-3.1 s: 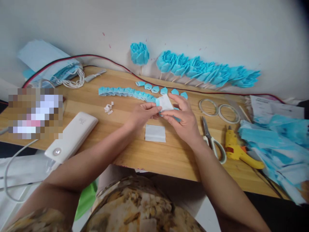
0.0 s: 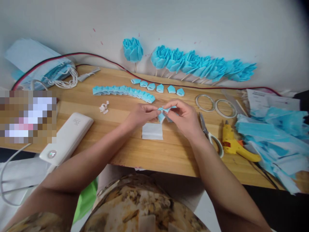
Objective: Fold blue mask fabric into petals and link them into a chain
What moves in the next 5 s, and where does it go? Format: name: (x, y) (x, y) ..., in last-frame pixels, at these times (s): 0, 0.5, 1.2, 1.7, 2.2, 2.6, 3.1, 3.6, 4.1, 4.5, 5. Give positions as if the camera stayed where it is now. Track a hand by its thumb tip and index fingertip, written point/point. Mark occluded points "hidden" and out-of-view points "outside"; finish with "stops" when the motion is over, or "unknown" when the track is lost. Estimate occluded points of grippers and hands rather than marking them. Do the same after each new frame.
blue and white fabric petal: (163, 113) (163, 114) (160, 111) (159, 107) (161, 104) (162, 106) (161, 106) (163, 106) (162, 109) (163, 105) (164, 110)
left hand: (162, 112)/(161, 116) (164, 112)/(161, 116) (158, 104)/(156, 110) (155, 101)/(155, 107) (162, 100)/(157, 108) (161, 103)/(158, 110) (158, 103)/(157, 109) (162, 100)/(157, 112) (160, 101)/(158, 110) (159, 96)/(157, 108) (163, 113)/(156, 119)
right hand: (164, 111)/(163, 110) (168, 112)/(164, 112) (170, 102)/(164, 101) (169, 106)/(169, 104) (160, 113)/(158, 115) (164, 108)/(166, 113) (163, 104)/(162, 110) (161, 109)/(164, 114) (160, 109)/(163, 114) (161, 108)/(165, 113) (167, 104)/(166, 100)

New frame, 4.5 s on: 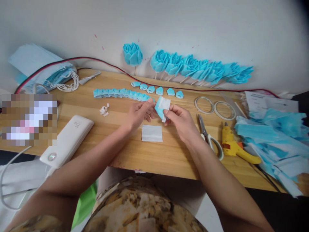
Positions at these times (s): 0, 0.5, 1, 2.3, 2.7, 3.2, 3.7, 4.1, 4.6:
blue and white fabric petal: (162, 108) (163, 113) (163, 116) (161, 117) (162, 113) (162, 111) (162, 112) (162, 113) (165, 111)
left hand: (158, 98)/(156, 110) (162, 115)/(156, 121) (161, 118)/(156, 123) (164, 112)/(156, 121) (160, 108)/(154, 118) (158, 108)/(150, 118) (157, 107)/(153, 117) (159, 106)/(154, 118) (165, 113)/(157, 119)
right hand: (160, 110)/(164, 115) (166, 107)/(165, 103) (166, 110)/(165, 109) (167, 117)/(162, 117) (170, 104)/(164, 102) (156, 114)/(164, 117) (158, 114)/(162, 117) (159, 112)/(161, 117) (162, 109)/(165, 115)

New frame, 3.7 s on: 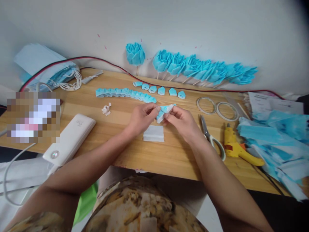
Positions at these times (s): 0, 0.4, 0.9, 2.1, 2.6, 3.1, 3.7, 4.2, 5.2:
blue and white fabric petal: (164, 112) (164, 113) (167, 111) (163, 113) (159, 107) (160, 104) (160, 106) (161, 108) (163, 107)
left hand: (159, 107)/(155, 117) (161, 106)/(156, 118) (167, 113)/(159, 119) (164, 110)/(158, 113) (157, 104)/(156, 107) (161, 103)/(157, 107) (160, 103)/(156, 107) (162, 104)/(157, 109) (163, 107)/(159, 110)
right hand: (160, 114)/(164, 117) (161, 112)/(163, 117) (165, 109)/(167, 115) (166, 108)/(166, 110) (163, 113)/(154, 111) (162, 112)/(160, 113) (162, 113)/(165, 100) (162, 114)/(157, 114) (160, 113)/(163, 111)

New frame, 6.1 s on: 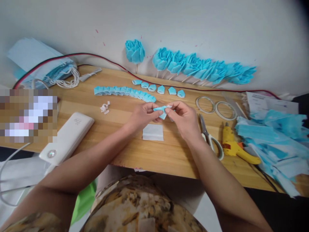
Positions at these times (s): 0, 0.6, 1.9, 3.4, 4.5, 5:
right hand: (164, 109)/(165, 108) (168, 108)/(164, 101) (165, 109)/(162, 113) (167, 110)/(165, 113) (164, 112)/(166, 109) (162, 112)/(159, 104)

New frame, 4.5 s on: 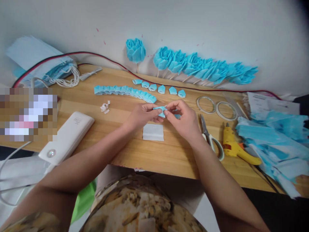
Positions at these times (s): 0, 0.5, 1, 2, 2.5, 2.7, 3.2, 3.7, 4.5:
left hand: (163, 110)/(163, 112) (166, 110)/(162, 111) (169, 109)/(161, 111) (168, 108)/(161, 113) (168, 112)/(161, 112) (166, 109)/(160, 112) (161, 110)/(158, 113) (162, 114)/(158, 117) (160, 111)/(158, 114)
right hand: (165, 111)/(167, 109) (162, 112)/(160, 104) (164, 110)/(160, 105) (163, 111)/(163, 116) (164, 107)/(165, 111) (163, 108)/(165, 112) (160, 109)/(163, 114) (168, 109)/(166, 115) (162, 112)/(165, 119)

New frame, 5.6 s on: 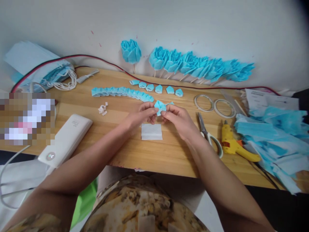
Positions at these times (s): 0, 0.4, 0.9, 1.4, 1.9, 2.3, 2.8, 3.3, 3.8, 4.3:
blue and white fabric petal: (160, 108) (161, 107) (161, 104) (159, 103) (156, 102) (151, 98) (152, 97) (155, 102) (154, 103) (147, 110)
flat blue fabric square: (170, 105) (170, 105) (170, 105) (170, 105) (170, 105) (170, 105) (168, 113) (163, 117) stops
thin white tape roll: (203, 102) (203, 102) (203, 102) (203, 102) (203, 102) (203, 102) (203, 102) (206, 104) (205, 101) (179, 103)
left hand: (163, 109)/(155, 112) (160, 103)/(155, 111) (163, 113)/(155, 113) (160, 110)/(154, 111) (156, 108)/(150, 111) (153, 104)/(146, 107) (154, 104)/(147, 107) (158, 109)/(149, 111) (154, 109)/(148, 110) (141, 113)/(133, 117)
right hand: (160, 113)/(164, 117) (160, 112)/(163, 116) (158, 109)/(165, 116) (158, 110)/(161, 115) (179, 95)/(173, 103) (189, 92)/(184, 98) (175, 111)/(173, 113) (214, 106)/(207, 103) (206, 107)/(205, 108) (185, 98)/(186, 99)

